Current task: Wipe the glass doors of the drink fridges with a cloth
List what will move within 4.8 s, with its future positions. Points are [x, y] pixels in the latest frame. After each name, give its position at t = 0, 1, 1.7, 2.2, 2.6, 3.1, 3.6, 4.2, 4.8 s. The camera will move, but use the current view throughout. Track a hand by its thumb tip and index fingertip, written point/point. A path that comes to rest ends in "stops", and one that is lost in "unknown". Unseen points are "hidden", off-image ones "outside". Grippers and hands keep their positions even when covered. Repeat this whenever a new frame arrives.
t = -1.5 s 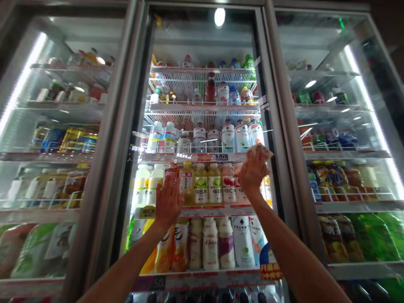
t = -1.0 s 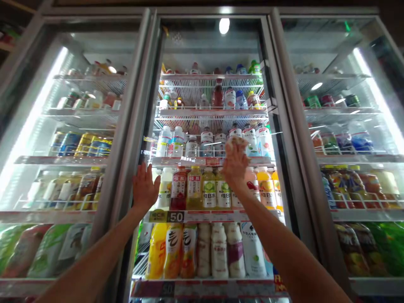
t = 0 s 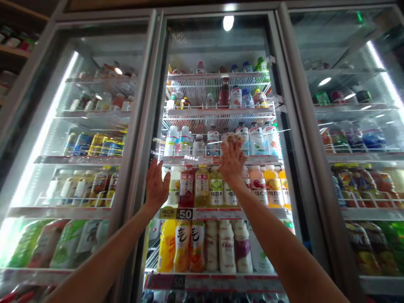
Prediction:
crumpled pale cleaning cloth: [232, 145] [249, 190] [285, 185] [280, 202] [288, 228] [259, 218] [230, 226] [176, 265] outside
left hand: [169, 174]/[163, 161] [220, 205]/[221, 188] [213, 225]/[213, 208] [210, 247]/[213, 228] [226, 283]/[230, 262] [201, 278]/[201, 258] [179, 277]/[177, 255] [150, 286]/[146, 262] outside/[115, 277]
right hand: [223, 159]/[222, 145] [253, 207]/[243, 195] [271, 203]/[271, 187] [275, 224]/[269, 208] [281, 252]/[275, 234] [253, 247]/[246, 230] [229, 256]/[219, 240] [182, 294]/[170, 280] outside

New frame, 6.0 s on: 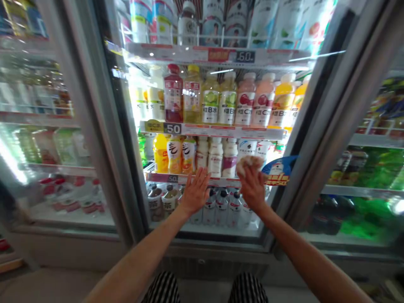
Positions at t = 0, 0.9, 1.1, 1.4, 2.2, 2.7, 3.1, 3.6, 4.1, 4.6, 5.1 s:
crumpled pale cleaning cloth: [251, 167] [260, 160] [242, 168] [226, 163] [257, 125] [220, 125] [218, 105] [207, 99] [224, 84] [148, 62] [141, 53]
left hand: [207, 189]/[210, 174] [220, 187]/[227, 173] [210, 178]/[215, 163] [204, 170]/[206, 154] [197, 145]/[195, 125] [189, 134]/[184, 113] [181, 128]/[177, 105] [181, 124]/[178, 102] [225, 102]/[221, 77] [162, 80]/[155, 55] [161, 75]/[149, 51]
right hand: [245, 185]/[239, 175] [254, 177]/[249, 164] [244, 182]/[235, 172] [232, 176]/[222, 166] [248, 145]/[249, 127] [226, 144]/[217, 128] [220, 126]/[211, 106] [213, 122]/[202, 106] [215, 132]/[208, 112] [275, 97]/[288, 74] [273, 103]/[288, 79]

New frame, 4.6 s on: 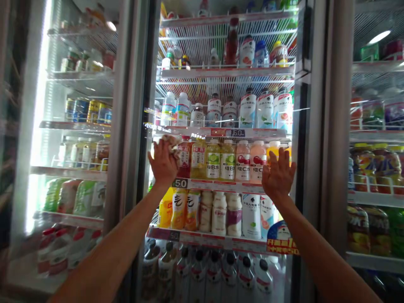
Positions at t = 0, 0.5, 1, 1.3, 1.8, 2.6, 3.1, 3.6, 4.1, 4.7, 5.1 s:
crumpled pale cleaning cloth: [169, 146] [166, 141] [152, 141] [224, 156] [229, 153] [220, 132] [269, 129] [284, 175] [245, 206] [194, 200] [203, 225]
left hand: [177, 155]/[175, 141] [177, 152]/[171, 139] [167, 148]/[159, 136] [219, 168]/[223, 155] [225, 163]/[229, 149] [222, 136]/[218, 122] [273, 141]/[272, 127] [284, 187]/[291, 173] [236, 211]/[247, 204] [192, 209]/[198, 198] [195, 232]/[206, 225]
right hand: [264, 165]/[270, 150] [264, 169]/[271, 153] [262, 170]/[271, 154] [263, 171]/[271, 154] [265, 171]/[272, 155] [287, 165]/[296, 148] [325, 171]/[336, 151] [328, 169]/[337, 149] [260, 180]/[262, 162] [229, 194]/[227, 177] [233, 199]/[232, 183]

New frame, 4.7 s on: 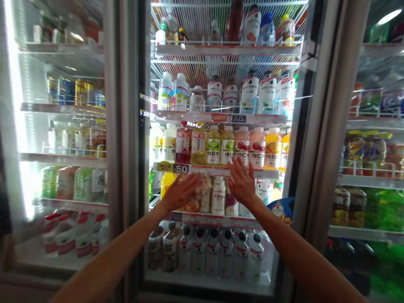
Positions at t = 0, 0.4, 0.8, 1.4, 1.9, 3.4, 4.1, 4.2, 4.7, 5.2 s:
crumpled pale cleaning cloth: [196, 183] [205, 205] [225, 204] [257, 222] [204, 189] [225, 185] [281, 220] [244, 218] [239, 215] [187, 188]
left hand: [194, 192]/[200, 182] [197, 212]/[208, 206] [220, 210]/[230, 202] [250, 226]/[262, 221] [203, 201]/[208, 190] [166, 217]/[159, 201] [174, 217]/[161, 202] unknown
right hand: [229, 177]/[228, 162] [234, 182]/[233, 166] [252, 191]/[254, 176] [279, 208]/[282, 192] [256, 215]/[257, 198] [216, 197]/[213, 184] [260, 216]/[273, 207] [232, 221]/[239, 207] [224, 219]/[231, 206] [178, 206]/[173, 193]

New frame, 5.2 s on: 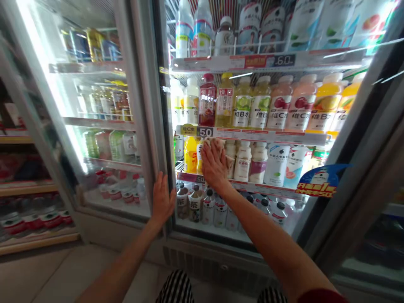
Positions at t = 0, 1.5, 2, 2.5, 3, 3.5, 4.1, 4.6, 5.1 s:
crumpled pale cleaning cloth: [213, 150] [274, 160] [271, 160] [261, 144] [296, 117] [293, 114] [292, 88] [214, 109] [185, 144]
left hand: [174, 188]/[166, 174] [217, 162]/[212, 146] [216, 160]/[211, 144] [212, 151]/[205, 134] [205, 146]/[199, 130] [198, 137]/[191, 122] [195, 141]/[188, 124] [178, 144]/[172, 128] [168, 143]/[161, 128]
right hand: [204, 167]/[199, 153] [264, 170]/[257, 157] [270, 170]/[261, 157] [257, 155]/[248, 142] [273, 134]/[272, 112] [271, 127]/[269, 107] [263, 109]/[272, 80] [207, 128]/[200, 113] [184, 154]/[176, 149]

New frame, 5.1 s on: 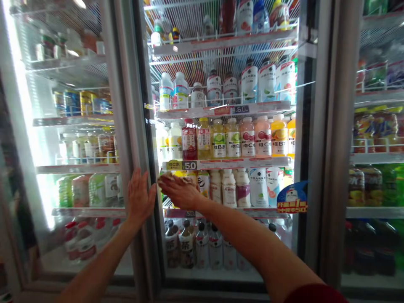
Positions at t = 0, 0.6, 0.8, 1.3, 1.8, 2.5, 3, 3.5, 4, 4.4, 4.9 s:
crumpled pale cleaning cloth: [171, 181] [224, 132] [224, 159] [239, 166] [272, 142] [271, 153] [297, 140] [244, 134] [187, 163] [196, 165] [253, 145]
left hand: [154, 184]/[148, 170] [177, 179]/[172, 165] [186, 176]/[179, 163] [190, 175]/[182, 162] [187, 178]/[180, 164] [185, 182]/[178, 167] [185, 178]/[178, 164] [171, 184]/[167, 171] [166, 187]/[160, 173] [176, 182]/[171, 168] [179, 177]/[173, 164]
right hand: [170, 191]/[162, 187] [215, 153]/[209, 138] [222, 174]/[213, 162] [241, 172]/[231, 161] [253, 154]/[250, 138] [256, 163]/[250, 150] [272, 152]/[272, 136] [229, 149]/[231, 132] [188, 178]/[176, 168] [197, 177]/[187, 166] [243, 156]/[236, 142]

